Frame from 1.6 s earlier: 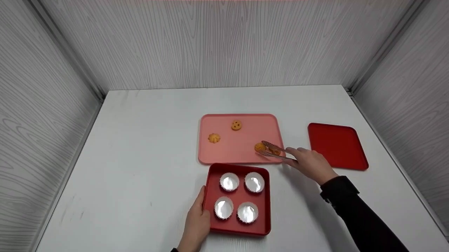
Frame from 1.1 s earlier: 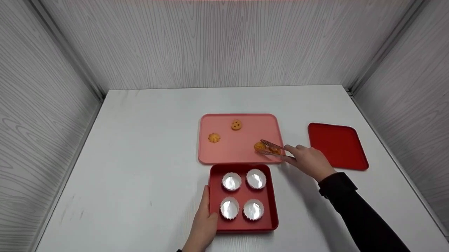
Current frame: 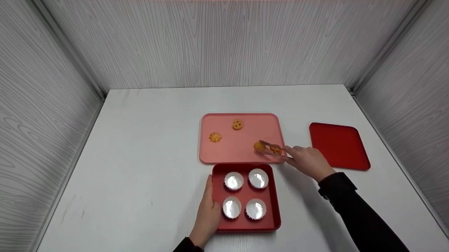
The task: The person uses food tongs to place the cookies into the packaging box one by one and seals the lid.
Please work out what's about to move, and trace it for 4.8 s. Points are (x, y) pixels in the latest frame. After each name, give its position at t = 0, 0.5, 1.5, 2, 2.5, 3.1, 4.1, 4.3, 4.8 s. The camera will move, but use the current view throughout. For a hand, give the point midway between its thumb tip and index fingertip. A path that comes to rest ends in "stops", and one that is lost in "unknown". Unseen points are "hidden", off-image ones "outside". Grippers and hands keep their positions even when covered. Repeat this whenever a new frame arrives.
metal food tongs: (279, 150) (282, 154) (280, 179) (279, 178) (279, 178) (286, 166) (293, 160) stops
round swirl cookie: (259, 146) (260, 146) (257, 175) (257, 174) (257, 179) stops
right hand: (280, 152) (285, 156) (286, 178) (284, 179) (285, 177) (292, 167) (296, 166) (295, 165) (294, 161)

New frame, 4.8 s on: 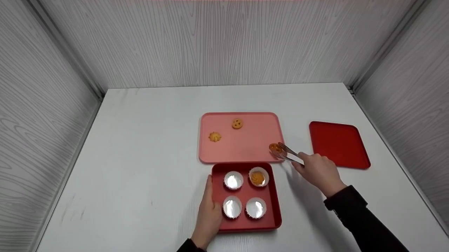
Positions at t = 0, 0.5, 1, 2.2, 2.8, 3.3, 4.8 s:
metal food tongs: (292, 156) (287, 153) (288, 151) (283, 152) (260, 177) (256, 180) (258, 173)
pretzel-shaped cookie: (275, 148) (271, 145) (271, 145) (263, 143) (238, 171) (233, 176) (232, 183)
right hand: (294, 160) (289, 156) (290, 155) (287, 156) (267, 177) (260, 179) (263, 173)

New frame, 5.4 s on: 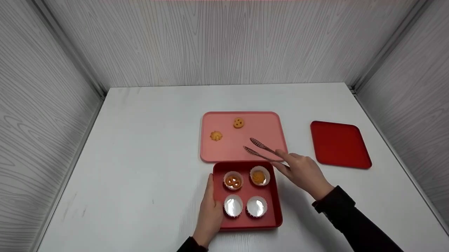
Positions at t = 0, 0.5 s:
metal food tongs: (268, 153) (269, 140)
right hand: (272, 156) (270, 142)

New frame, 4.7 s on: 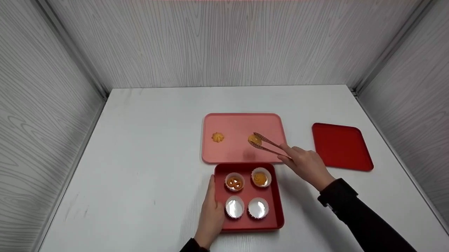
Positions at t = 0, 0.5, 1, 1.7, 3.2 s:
metal food tongs: hidden (280, 169) (280, 186) (280, 201) (278, 202)
chocolate chip cookie: hidden (261, 164) (260, 183) (259, 203) (258, 207)

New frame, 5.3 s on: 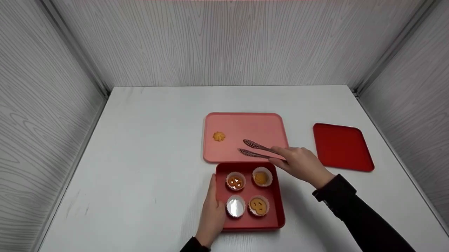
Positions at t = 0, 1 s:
metal food tongs: (263, 152) (243, 140)
right hand: (268, 154) (246, 142)

